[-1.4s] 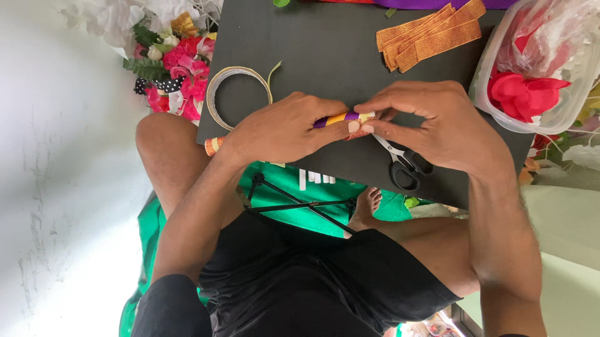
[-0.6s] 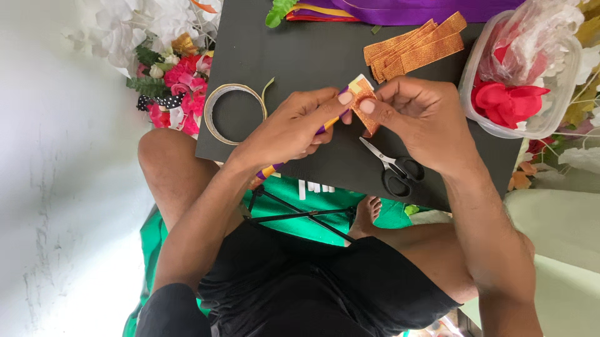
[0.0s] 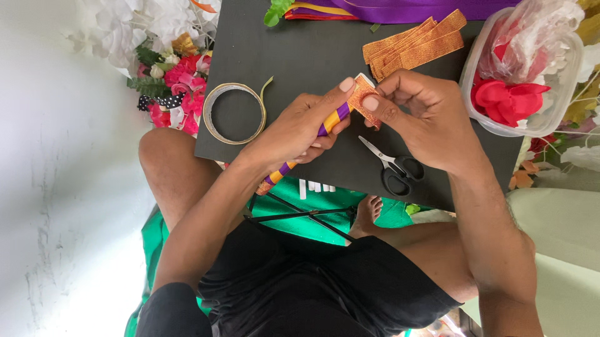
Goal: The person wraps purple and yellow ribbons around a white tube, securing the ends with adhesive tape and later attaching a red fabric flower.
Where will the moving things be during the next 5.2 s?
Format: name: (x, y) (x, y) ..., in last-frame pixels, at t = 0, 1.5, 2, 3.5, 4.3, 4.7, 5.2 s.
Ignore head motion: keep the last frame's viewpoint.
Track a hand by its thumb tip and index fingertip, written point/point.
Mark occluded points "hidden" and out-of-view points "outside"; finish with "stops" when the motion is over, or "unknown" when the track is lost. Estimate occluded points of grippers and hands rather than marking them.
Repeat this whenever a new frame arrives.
purple and yellow ribbon-wrapped tube: (313, 135) (323, 142) (321, 143) (323, 145) (329, 152) (325, 147) (324, 147)
left hand: (352, 80)/(332, 133) (357, 84)/(339, 136) (349, 75)/(335, 132) (352, 78)/(340, 132) (354, 82)/(359, 141) (355, 88)/(355, 135) (347, 79)/(345, 132)
right hand: (365, 100)/(369, 112) (363, 103)/(360, 98) (365, 98)/(375, 111) (366, 98)/(373, 111) (367, 103)/(359, 104) (362, 102)/(360, 100) (363, 100)/(369, 116)

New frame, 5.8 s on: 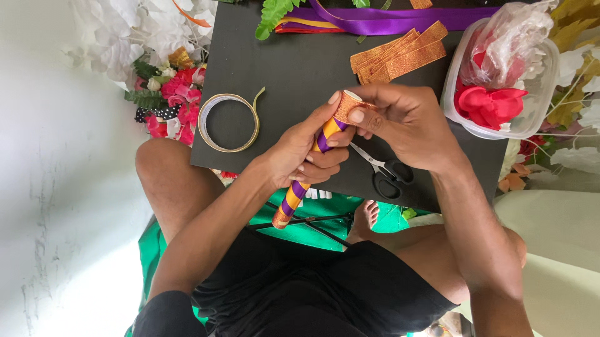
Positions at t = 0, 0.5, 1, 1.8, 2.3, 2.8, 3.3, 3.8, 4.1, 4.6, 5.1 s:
purple and yellow ribbon-wrapped tube: (317, 160) (314, 150) (314, 153) (317, 159) (315, 157) (314, 154) (315, 156) (317, 157) (316, 158) (319, 161) (300, 169)
copper glitter ribbon strip: (352, 108) (354, 102) (351, 102) (348, 107) (353, 103) (350, 100) (350, 103) (351, 106) (349, 107) (355, 105) (345, 118)
left hand: (330, 89)/(332, 143) (340, 97)/(346, 138) (331, 87)/(337, 139) (327, 89)/(332, 144) (341, 99)/(345, 142) (334, 93)/(340, 138) (330, 91)/(337, 139) (331, 93)/(337, 142) (331, 88)/(335, 141) (341, 105)/(353, 145) (327, 133)/(340, 160)
right hand: (348, 113)/(342, 102) (350, 110)/(348, 104) (354, 108)/(361, 118) (350, 113)/(359, 116) (351, 112)/(349, 112) (352, 110)/(356, 116) (351, 109)/(359, 119) (353, 111)/(361, 122) (350, 111)/(361, 123) (345, 113)/(348, 114) (343, 120)/(345, 130)

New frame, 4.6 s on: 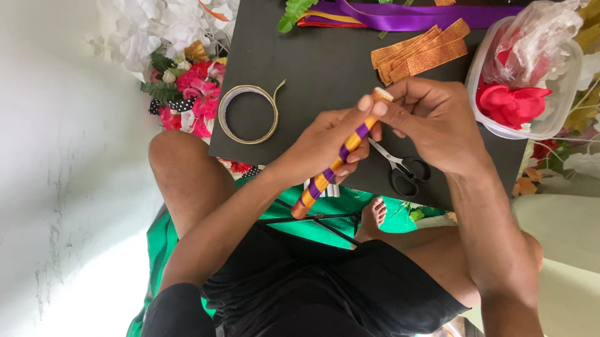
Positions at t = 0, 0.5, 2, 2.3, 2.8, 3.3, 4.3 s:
purple and yellow ribbon-wrapped tube: (340, 154) (322, 160) (321, 138) (336, 141) stops
copper glitter ribbon strip: (380, 98) (370, 111) (342, 69) (352, 74) (355, 76) (358, 77) (361, 78)
small piece of adhesive tape: hidden hidden (375, 72) (359, 78) (359, 83) hidden hidden
left hand: (367, 97)/(375, 139) (356, 123)/(364, 152) (340, 75)/(353, 93) (351, 83)/(364, 93) (353, 86)/(363, 90) (353, 88)/(367, 89) (353, 86)/(375, 90)
right hand: (368, 107)/(370, 108) (368, 112)/(368, 124) (384, 75)/(385, 80) (367, 79)/(368, 83) (365, 82)/(368, 86) (366, 81)/(370, 89) (362, 83)/(360, 76)

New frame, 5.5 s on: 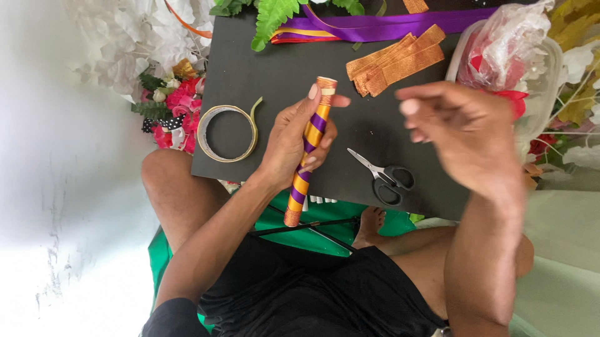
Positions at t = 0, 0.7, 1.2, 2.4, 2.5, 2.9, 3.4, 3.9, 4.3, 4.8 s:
purple and yellow ribbon-wrapped tube: (309, 152) (310, 156) (313, 158) (318, 175) (320, 176) (320, 177) (314, 173) (314, 171) (312, 173) (310, 174)
copper glitter ribbon strip: (325, 90) (337, 95) (339, 99) (355, 133) (353, 138) hidden hidden hidden hidden hidden
small piece of adhesive tape: (327, 92) (337, 98) (340, 101) (354, 137) hidden hidden hidden hidden hidden hidden
red fabric flower: (509, 101) (509, 101) (490, 105) (403, 129) (397, 129) (371, 139) (363, 136) (365, 133) (360, 140) (357, 144)
left hand: (313, 91)/(351, 103) (324, 90)/(359, 105) (333, 96)/(362, 106) (347, 121)/(370, 155) (350, 127)/(362, 159) (359, 133)/(353, 163) (348, 124)/(340, 154) (347, 119)/(333, 153) (346, 128)/(333, 157) (350, 131)/(323, 166)
right hand: (405, 110)/(400, 95) (490, 99)/(525, 89) (518, 84)/(519, 76) (423, 111)/(420, 105) (411, 112)/(408, 109) (372, 121)/(371, 123) (556, 74)/(557, 68) (519, 92)/(525, 84) (541, 100)/(552, 95) (382, 126)/(391, 109)

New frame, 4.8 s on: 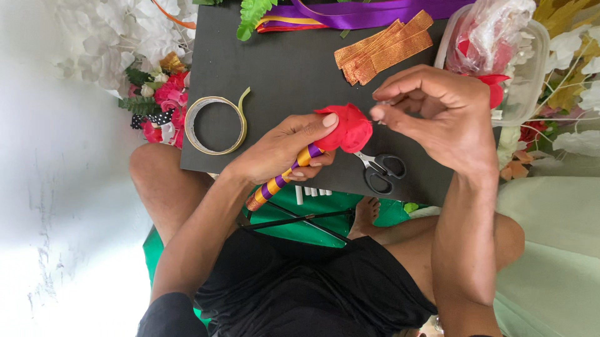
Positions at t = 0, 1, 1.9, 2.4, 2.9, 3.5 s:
red fabric flower: (344, 128) (348, 140) (349, 144) stops
small silver flower-center pin: (378, 117) (369, 124) (363, 135) (360, 137) (358, 138) (352, 137)
left hand: (338, 118)/(313, 155) (346, 134)/(348, 162) (345, 133)/(364, 154) (346, 138)/(345, 164) (344, 140)/(354, 156) (342, 140)/(350, 160)
right hand: (372, 113)/(380, 96) (366, 128)/(374, 104) (370, 156)/(360, 117) (373, 141)/(360, 128) (369, 141)/(363, 132) (363, 147)/(362, 131)

